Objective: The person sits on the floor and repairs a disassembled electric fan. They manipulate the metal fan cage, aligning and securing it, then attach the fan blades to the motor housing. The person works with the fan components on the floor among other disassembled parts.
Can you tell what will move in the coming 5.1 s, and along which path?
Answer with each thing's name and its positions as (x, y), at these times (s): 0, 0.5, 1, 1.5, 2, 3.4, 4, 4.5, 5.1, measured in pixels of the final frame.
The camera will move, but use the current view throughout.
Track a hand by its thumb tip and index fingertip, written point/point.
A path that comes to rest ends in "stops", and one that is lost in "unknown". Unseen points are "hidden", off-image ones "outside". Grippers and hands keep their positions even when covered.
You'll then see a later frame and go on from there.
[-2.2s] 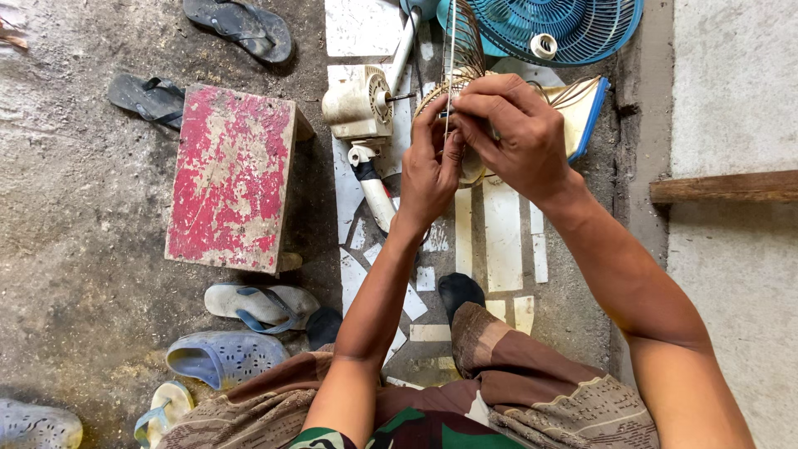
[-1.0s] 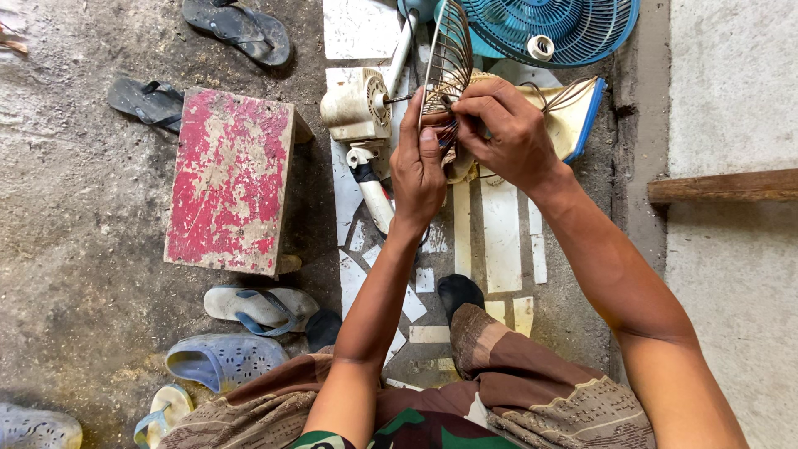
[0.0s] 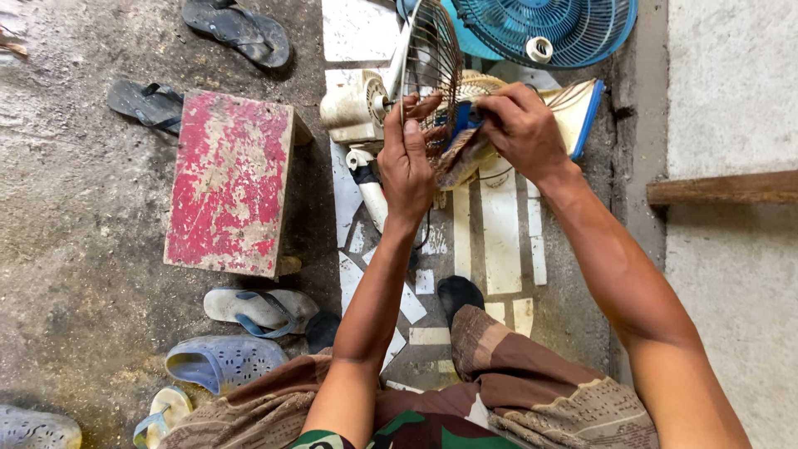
small rusty wire fan grille: (434, 80) (443, 82) (447, 80) (453, 78) (456, 79) (451, 79) (449, 80) (441, 91) (410, 106)
left hand: (411, 123)/(418, 94) (421, 127)/(424, 97) (424, 132)/(417, 92) (435, 133)/(427, 94) (444, 135)/(433, 94) (431, 126)/(421, 83) (429, 124)/(427, 85) (433, 132)/(436, 96) (410, 134)/(395, 104)
right hand: (480, 114)/(480, 101) (467, 112)/(468, 98) (468, 108)/(468, 97) (452, 111)/(452, 103) (450, 107)/(455, 97) (457, 110)/(457, 99) (465, 110)/(467, 98) (461, 119)/(463, 106) (428, 129)/(426, 116)

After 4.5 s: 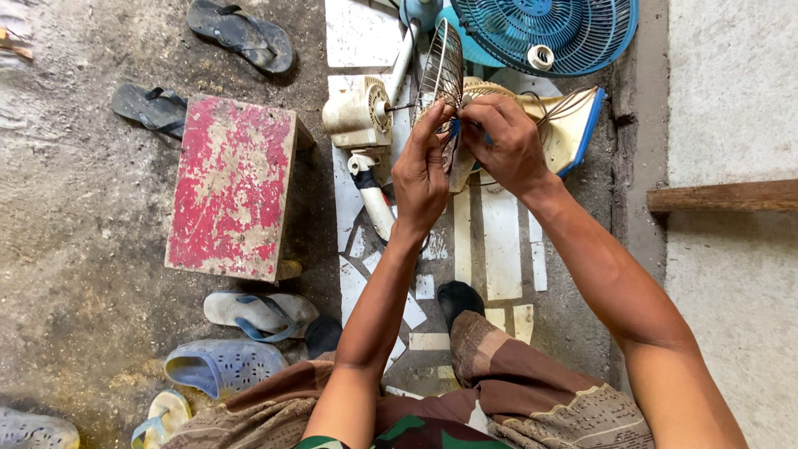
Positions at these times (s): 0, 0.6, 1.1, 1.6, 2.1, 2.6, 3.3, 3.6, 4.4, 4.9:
small rusty wire fan grille: (443, 95) (412, 110) (391, 123) (382, 141) (384, 138) (387, 142) (386, 148) (388, 145) (385, 153) (383, 146)
left hand: (435, 135)/(438, 99) (412, 137)/(397, 107) (385, 140)/(373, 115) (372, 151)/(354, 122) (386, 155)/(368, 129) (385, 156)/(369, 129) (383, 162)/(376, 138) (385, 160)/(382, 136) (378, 164)/(378, 139) (377, 165)/(374, 134)
right hand: (463, 123)/(465, 110) (430, 132)/(428, 120) (410, 146)/(414, 134) (417, 132)/(408, 124) (383, 135)/(378, 126) (382, 145)/(379, 138) (398, 152)/(396, 144) (406, 155)/(408, 146) (405, 142)/(398, 134) (387, 150)/(387, 144)

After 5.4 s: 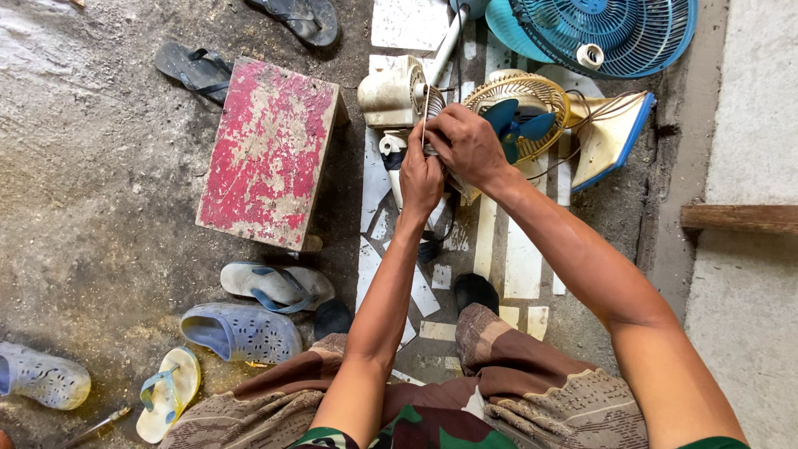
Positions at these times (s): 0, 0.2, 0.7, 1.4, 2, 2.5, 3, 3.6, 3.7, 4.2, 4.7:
right hand: (427, 133)/(431, 127) (431, 139)/(430, 129) (440, 139)/(442, 131) (455, 151)/(460, 143) (458, 137)/(459, 129) (435, 136)/(435, 127) (438, 142)/(436, 135) (448, 144)/(449, 135) (451, 146)/(454, 136) (455, 152)/(457, 139) (462, 144)/(462, 136)

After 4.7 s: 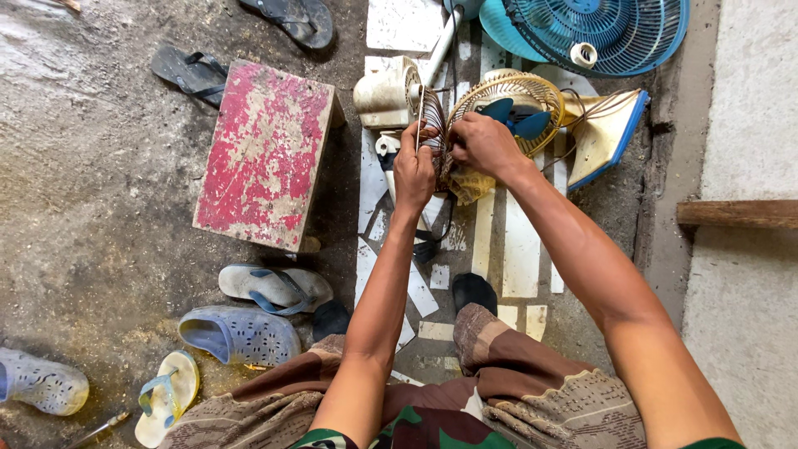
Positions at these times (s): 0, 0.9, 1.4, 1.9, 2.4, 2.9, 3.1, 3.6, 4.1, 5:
left hand: (422, 144)/(424, 122) (424, 146)/(419, 118) (426, 145)/(420, 115) (423, 151)/(425, 132) (406, 136)/(419, 134) (407, 135)/(418, 131) (407, 137)/(412, 127) (410, 138)/(415, 124) (419, 140)/(417, 123) (425, 146)/(421, 121)
right hand: (458, 145)/(459, 138) (431, 135)/(430, 126) (431, 133)/(431, 126) (431, 144)/(428, 136) (439, 155)/(437, 145) (445, 155)/(449, 145) (440, 138)/(437, 132) (438, 147)/(440, 139) (440, 140)/(443, 137) (434, 132)/(435, 127)

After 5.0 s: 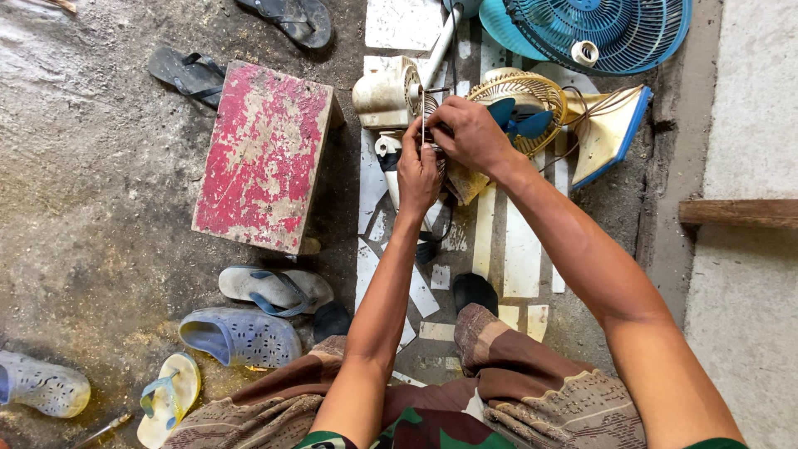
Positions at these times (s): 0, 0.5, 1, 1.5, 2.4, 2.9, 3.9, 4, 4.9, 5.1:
left hand: (424, 144)/(419, 118) (420, 148)/(415, 122) (431, 139)/(430, 122) (412, 136)/(392, 111) (416, 141)/(407, 120) (424, 149)/(411, 120) (434, 152)/(421, 118) (436, 151)/(421, 118) (426, 149)/(423, 122) (414, 152)/(416, 122)
right hand: (433, 129)/(434, 124) (438, 140)/(435, 133) (441, 144)/(440, 136) (452, 149)/(453, 144) (424, 140)/(420, 136) (428, 138)/(422, 132) (431, 139)/(434, 132) (438, 139)/(439, 131) (433, 143)/(429, 136) (446, 147)/(442, 142)

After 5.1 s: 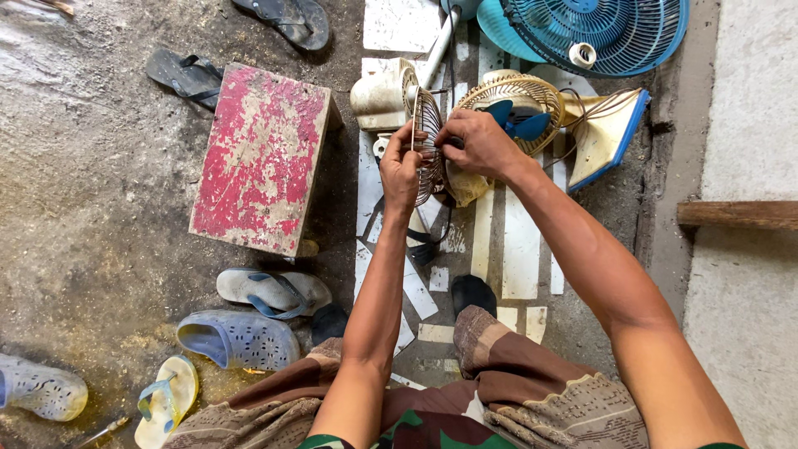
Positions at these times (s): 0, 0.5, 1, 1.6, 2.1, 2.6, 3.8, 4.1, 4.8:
left hand: (413, 153)/(416, 123) (426, 139)/(419, 122) (414, 151)/(415, 141) (426, 146)/(418, 130) (427, 150)/(416, 137) (428, 147)/(418, 135) (418, 144)/(413, 130) (414, 140)/(415, 131) (417, 142)/(418, 134)
right hand: (445, 147)/(442, 142) (432, 142)/(430, 135) (437, 133)/(434, 128) (429, 145)/(426, 139) (423, 139)/(423, 134) (423, 138)/(426, 131) (444, 149)/(446, 142) (443, 148)/(443, 142) (444, 155)/(451, 141)

